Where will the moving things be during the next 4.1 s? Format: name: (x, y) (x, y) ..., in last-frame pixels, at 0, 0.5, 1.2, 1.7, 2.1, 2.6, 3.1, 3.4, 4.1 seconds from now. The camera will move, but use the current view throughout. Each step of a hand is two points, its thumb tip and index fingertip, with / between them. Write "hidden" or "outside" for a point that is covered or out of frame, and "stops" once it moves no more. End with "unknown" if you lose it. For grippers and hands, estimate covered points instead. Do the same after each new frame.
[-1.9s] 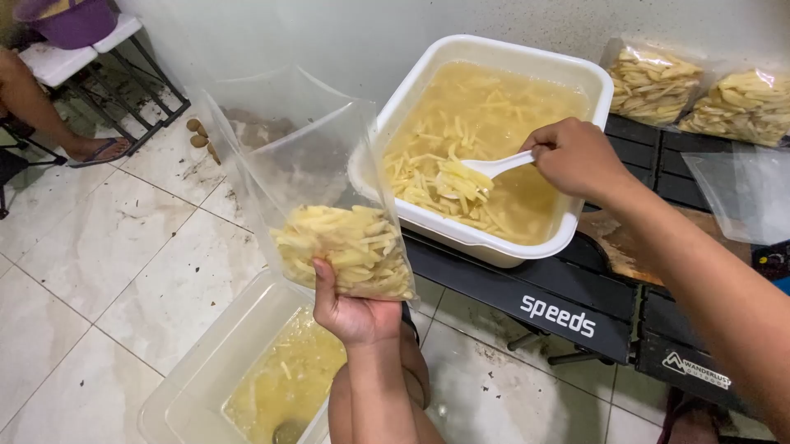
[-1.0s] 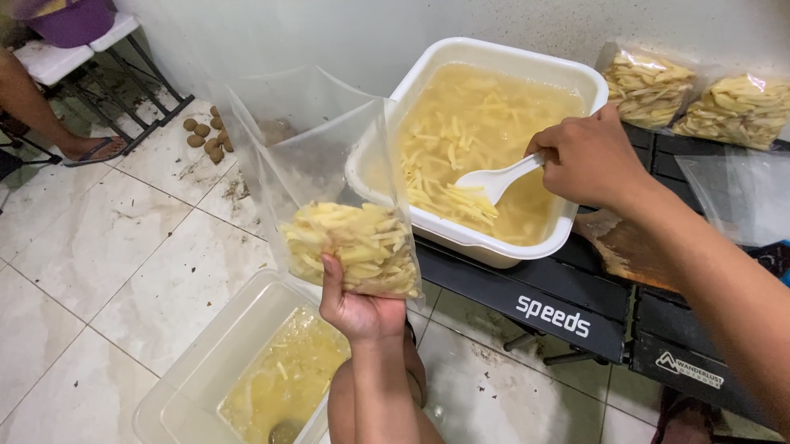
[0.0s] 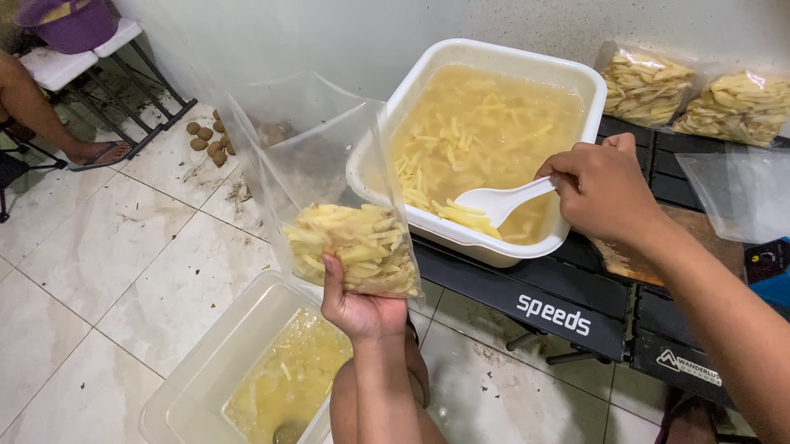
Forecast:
clear plastic bag of potato strips: (334, 208) (342, 205) (344, 205) (345, 204) (346, 205) (349, 204) (367, 202) (393, 196) (436, 200)
white plastic spoon: (507, 199) (518, 209) (507, 187) (518, 189) (519, 212) (525, 225) (538, 192) (547, 186) (637, 133)
left hand: (327, 256)/(335, 221) (332, 253)/(341, 221) (330, 250)/(336, 222) (337, 251)/(345, 219) (332, 250)/(336, 224) (334, 250)/(340, 224) (354, 242)/(365, 216) (381, 237)/(376, 214) (363, 267)/(387, 209)
right hand: (564, 175)/(538, 186) (574, 200)/(551, 202) (563, 182)/(540, 184) (587, 194)/(550, 198) (585, 222)/(557, 220) (577, 235)/(553, 230) (608, 197)/(577, 201) (614, 192)/(581, 197) (717, 143)/(685, 134)

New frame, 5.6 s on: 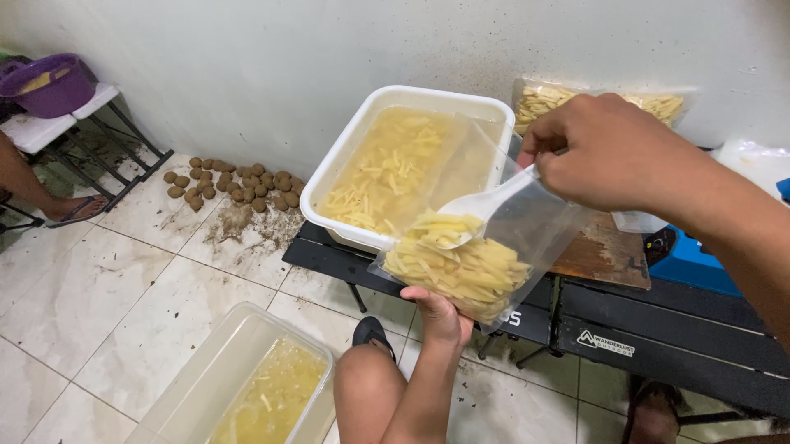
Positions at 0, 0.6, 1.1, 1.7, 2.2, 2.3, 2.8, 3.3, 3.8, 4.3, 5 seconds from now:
clear plastic bag of potato strips: (479, 234) (475, 231) (475, 233) (469, 231) (463, 233) (462, 234) (451, 232) (392, 225) (253, 266) (223, 293) (251, 268)
white plastic spoon: (490, 201) (485, 194) (472, 199) (497, 191) (506, 189) (496, 188) (487, 197) (509, 88) (414, 217) (412, 151) (463, 135)
left hand: (404, 297)/(439, 238) (397, 295)/(435, 235) (398, 295)/(439, 239) (397, 292)/(427, 229) (436, 269)/(412, 237) (435, 269)/(410, 234) (431, 266)/(406, 234) (373, 266)/(372, 240) (270, 291)/(287, 235) (244, 325)/(274, 263) (272, 320)/(324, 265)
right hand: (551, 161)/(527, 183) (554, 145)/(535, 166) (532, 153)/(517, 166) (574, 137)/(549, 158) (569, 151)/(537, 156) (572, 148)/(527, 157) (548, 162)/(517, 163) (584, 62)/(566, 62) (437, 204)/(436, 201) (442, 133)/(438, 140) (481, 136)/(481, 129)

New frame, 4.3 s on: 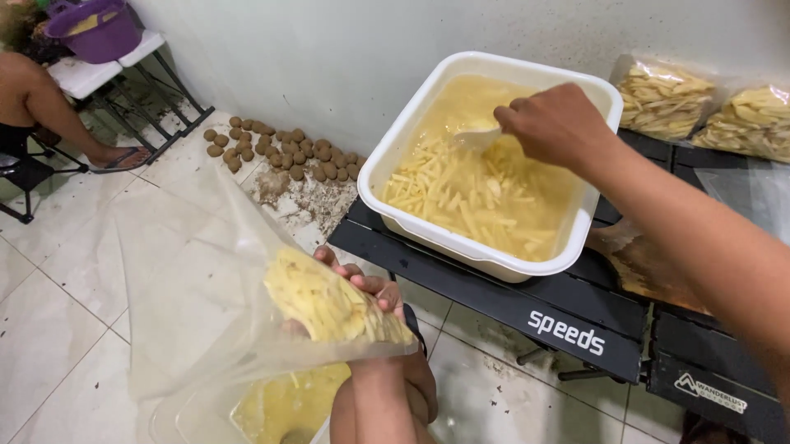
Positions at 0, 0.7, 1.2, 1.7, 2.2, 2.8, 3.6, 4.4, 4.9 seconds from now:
clear plastic bag of potato strips: (265, 290) (293, 256) (298, 245) (301, 243) (310, 241) (306, 239) (325, 222) stops
white plastic spoon: (484, 136) (546, 121) (527, 173) (531, 181) (511, 216) (552, 176) (544, 184) (527, 217) (524, 201)
left hand: (285, 329)/(324, 260) (311, 315)/(374, 263) (338, 309)/(363, 258) (342, 306)/(356, 260) (330, 298)/(374, 259) (339, 301)/(351, 261) (339, 284)/(376, 253) stops
right hand: (526, 117)/(518, 126) (567, 124)/(570, 116) (543, 164)/(539, 169) (561, 167)/(555, 169) (568, 201)/(551, 205) (579, 177)/(571, 175) (592, 163)/(571, 172) (566, 211)/(548, 211) (568, 184)/(551, 192)

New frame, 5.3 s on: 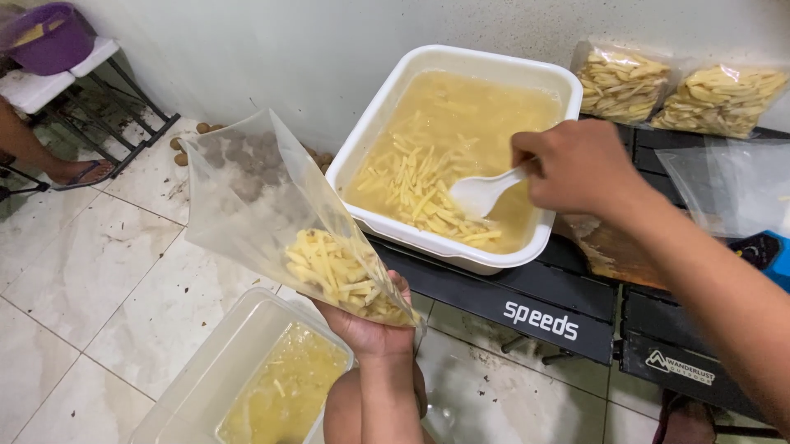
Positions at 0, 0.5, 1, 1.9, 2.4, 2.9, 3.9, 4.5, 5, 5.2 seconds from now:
white plastic spoon: (494, 187) (461, 194) (475, 187) (446, 193) (460, 186) (503, 196) (506, 223) (478, 148) (440, 170) (457, 168)
left hand: (313, 287)/(336, 254) (310, 285)/(336, 253) (309, 286)/(332, 252) (308, 286)/(333, 253) (306, 284)/(335, 253) (299, 287)/(339, 247) (303, 287)/(343, 246) (297, 292)/(324, 247) (283, 295)/(301, 244) (290, 288)/(318, 237)
right hand: (536, 175)/(532, 176) (486, 182)/(483, 186) (515, 171)/(510, 177) (473, 175)/(474, 182) (492, 171)/(486, 177) (539, 169)/(532, 180) (559, 211)/(548, 218) (506, 156)/(508, 147) (472, 154)/(458, 165) (493, 153)/(487, 164)

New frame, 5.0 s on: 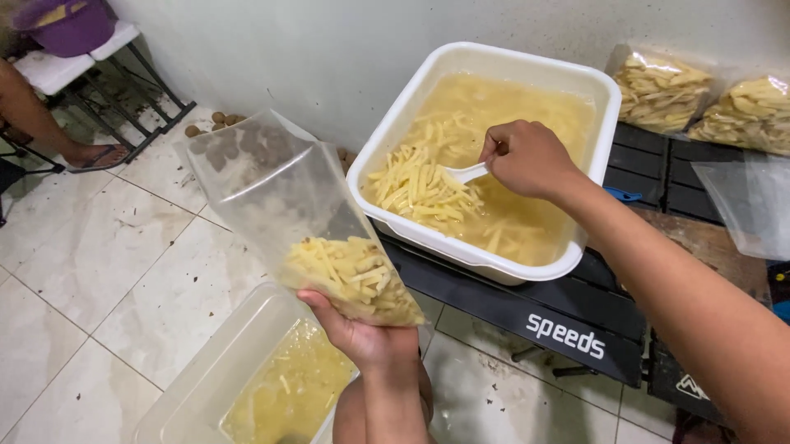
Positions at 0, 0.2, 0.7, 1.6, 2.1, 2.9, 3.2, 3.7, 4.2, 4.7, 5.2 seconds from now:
clear plastic bag of potato strips: (306, 224) (321, 223) (334, 225) (336, 233) (331, 232) (312, 227) (329, 227) (341, 225) (340, 233) (343, 229) (348, 230)
white plastic spoon: (467, 174) (485, 173) (513, 141) (507, 202) (465, 177) (478, 190) (506, 178) (526, 183) (548, 205) (527, 218) (513, 209)
left hand: (303, 299)/(321, 245) (310, 292)/(338, 238) (324, 294)/(344, 243) (301, 307)/(325, 247) (316, 280)/(341, 228) (307, 274)/(330, 226) (317, 275)/(337, 229) (318, 277)/(337, 233) stops
right hand: (502, 160)/(486, 170) (524, 160)/(518, 170) (580, 128)/(563, 140) (534, 181)/(537, 188) (523, 163)/(507, 168) (509, 171)/(507, 181) (543, 160)/(536, 168) (568, 161)/(561, 173) (616, 187)/(599, 191) (563, 199)/(564, 203) (555, 191)/(547, 198)

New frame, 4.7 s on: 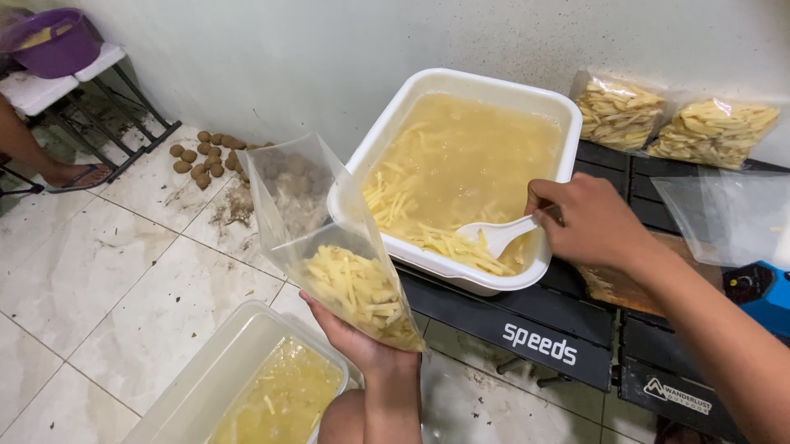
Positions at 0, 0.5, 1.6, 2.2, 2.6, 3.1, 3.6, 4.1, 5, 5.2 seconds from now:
clear plastic bag of potato strips: (328, 247) (333, 247) (338, 245) (339, 246) (342, 242) (341, 244) (337, 245) (339, 244) (348, 241) (347, 241)
white plastic spoon: (505, 233) (492, 224) (478, 217) (514, 211) (505, 235) (521, 229) (519, 218) (518, 239) (513, 247) (514, 253)
right hand: (537, 215)/(539, 218) (530, 207)/(523, 213) (515, 201)/(509, 207) (568, 200)/(558, 199) (540, 214)/(537, 224) (568, 206)/(558, 217) (574, 204)/(559, 213) (572, 225)/(563, 226) (570, 233)/(561, 239) (575, 246)/(566, 256)

